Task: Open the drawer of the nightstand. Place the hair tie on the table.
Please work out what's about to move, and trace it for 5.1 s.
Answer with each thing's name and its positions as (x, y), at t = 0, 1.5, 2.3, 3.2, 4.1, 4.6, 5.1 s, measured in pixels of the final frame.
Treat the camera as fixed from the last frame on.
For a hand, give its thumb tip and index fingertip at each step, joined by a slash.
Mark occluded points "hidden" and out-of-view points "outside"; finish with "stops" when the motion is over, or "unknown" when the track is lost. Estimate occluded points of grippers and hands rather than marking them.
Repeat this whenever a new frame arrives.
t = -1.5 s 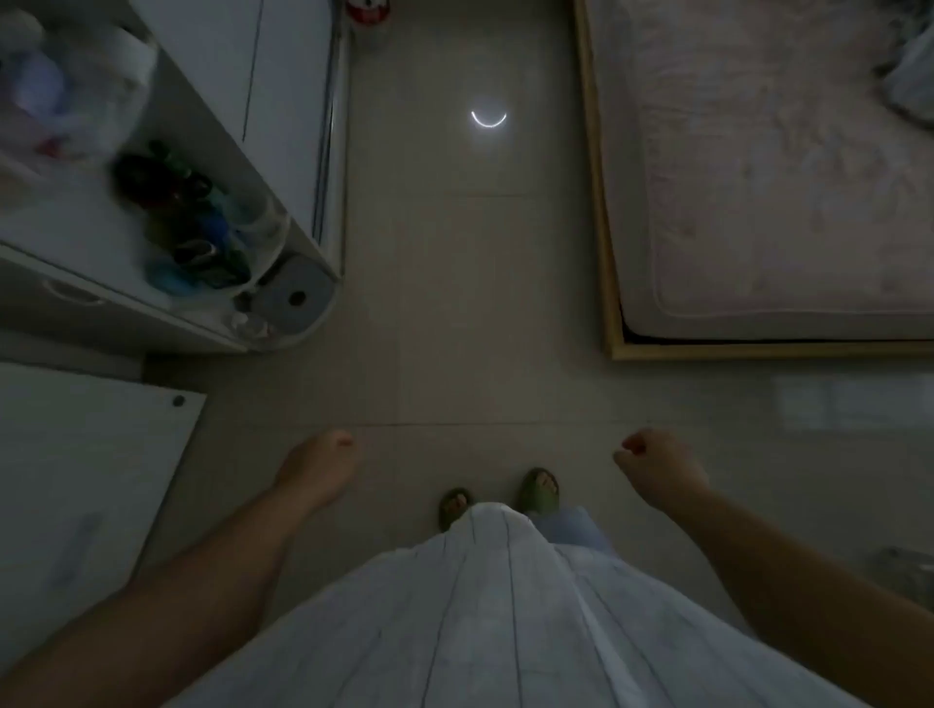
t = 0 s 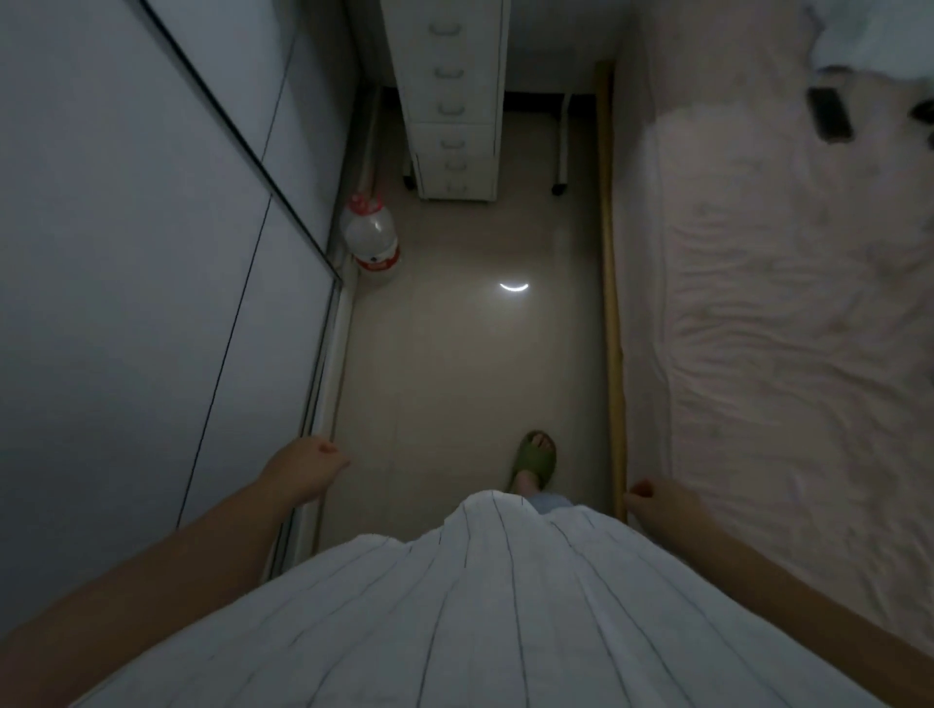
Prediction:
white drawer with metal handle: (445, 26) (445, 26) (441, 31) (446, 50) (445, 53) (446, 64) (446, 70)
left hand: (349, 455)/(339, 464) (421, 7)/(416, 33) outside (412, 5)/(430, 32) (419, 39)/(429, 45) (419, 61)/(428, 66) (417, 69)/(424, 73)
right hand: (627, 496)/(635, 509) outside outside outside (478, 40)/(475, 50) (482, 72)/(476, 71) (479, 74)/(479, 87)

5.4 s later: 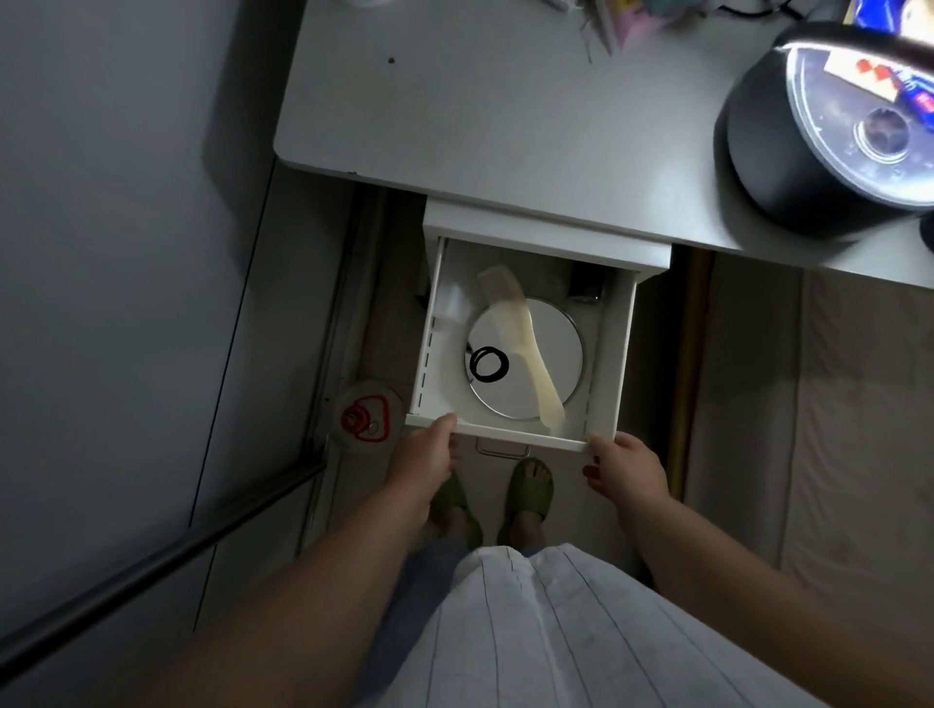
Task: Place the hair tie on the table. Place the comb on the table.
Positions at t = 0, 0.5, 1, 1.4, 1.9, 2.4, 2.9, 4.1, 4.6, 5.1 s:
black hair tie: (489, 365) (489, 365) (485, 359) (483, 365) (489, 220) (480, 124) (462, 124) (444, 117) stops
cream plastic comb: (524, 345) (524, 345) (524, 345) (524, 345) (524, 345) (524, 345) (524, 345) (523, 339) (517, 343) (529, 271)
left hand: (454, 414)/(462, 437) (413, 332)/(417, 348) (430, 318)/(432, 330) (429, 317)/(431, 325) (429, 316)/(429, 333) (429, 304)/(427, 317) (426, 318)/(425, 332) stops
right hand: (592, 436)/(585, 442) (583, 395)/(602, 376) (486, 345)/(481, 336) (487, 345)/(487, 341) (499, 199)/(500, 200) (488, 105)/(497, 92) (469, 134)/(465, 136) (532, 358)/(536, 355) (518, 359)/(523, 360) (533, 299)/(532, 296)

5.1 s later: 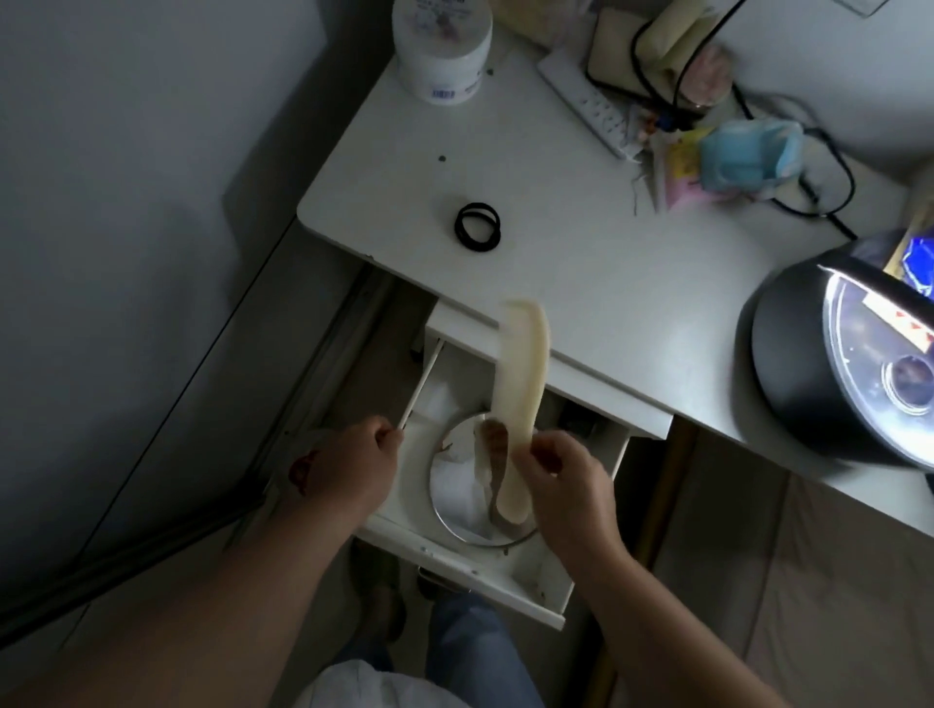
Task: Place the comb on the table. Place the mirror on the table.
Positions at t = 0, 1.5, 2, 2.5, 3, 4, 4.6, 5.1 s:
cream plastic comb: (521, 409) (541, 232) (543, 218) (536, 223) stops
round metal-rimmed mirror: (492, 479) (492, 479) (492, 479) (492, 479) (497, 480) (497, 471) (607, 377) (647, 311)
left hand: (401, 424)/(399, 436) (397, 422)/(392, 448) (398, 423)/(392, 450) (393, 426)/(399, 426) (463, 480)/(447, 478) (445, 495)/(461, 442) (531, 389)/(521, 320) (607, 337)/(611, 315)
right hand: (517, 443)/(517, 439) (515, 281)/(541, 237) (509, 263)/(536, 222) (551, 373)/(566, 347) (506, 520)/(526, 489) (526, 497)/(543, 474) (657, 394)/(662, 416) (702, 308)/(720, 299)

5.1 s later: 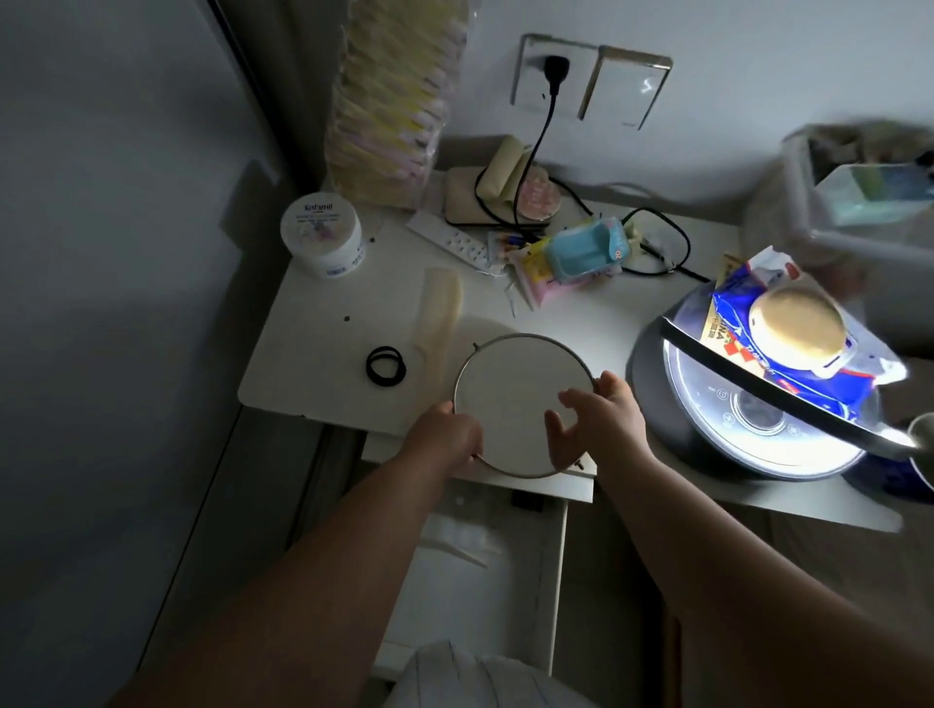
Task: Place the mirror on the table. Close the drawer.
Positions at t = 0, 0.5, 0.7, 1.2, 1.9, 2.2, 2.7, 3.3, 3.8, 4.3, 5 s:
white drawer with metal handle: (467, 584) (467, 584) (467, 584) (467, 584) (460, 577) (456, 579) (459, 568) (465, 526) (471, 496) (469, 485) (470, 488)
round metal-rimmed mirror: (525, 404) (526, 387) stops
left hand: (478, 448)/(482, 426) (483, 425)/(492, 412) (477, 424)/(486, 412) (439, 453)/(445, 436) (354, 624)/(365, 628) (340, 630)/(343, 637) (339, 620)/(342, 625) (365, 536)/(373, 535) (380, 474)/(384, 469) (384, 447)/(389, 439) (374, 452)/(382, 456)
right hand: (560, 395)/(575, 382) (561, 370)/(571, 359) (556, 366)/(564, 357) (579, 446)/(599, 420) (524, 677)/(527, 672) (522, 680)/(510, 663) (531, 659)/(528, 659) (540, 564)/(532, 572) (550, 508)/(542, 500) (558, 498)/(551, 478) (567, 515)/(560, 494)

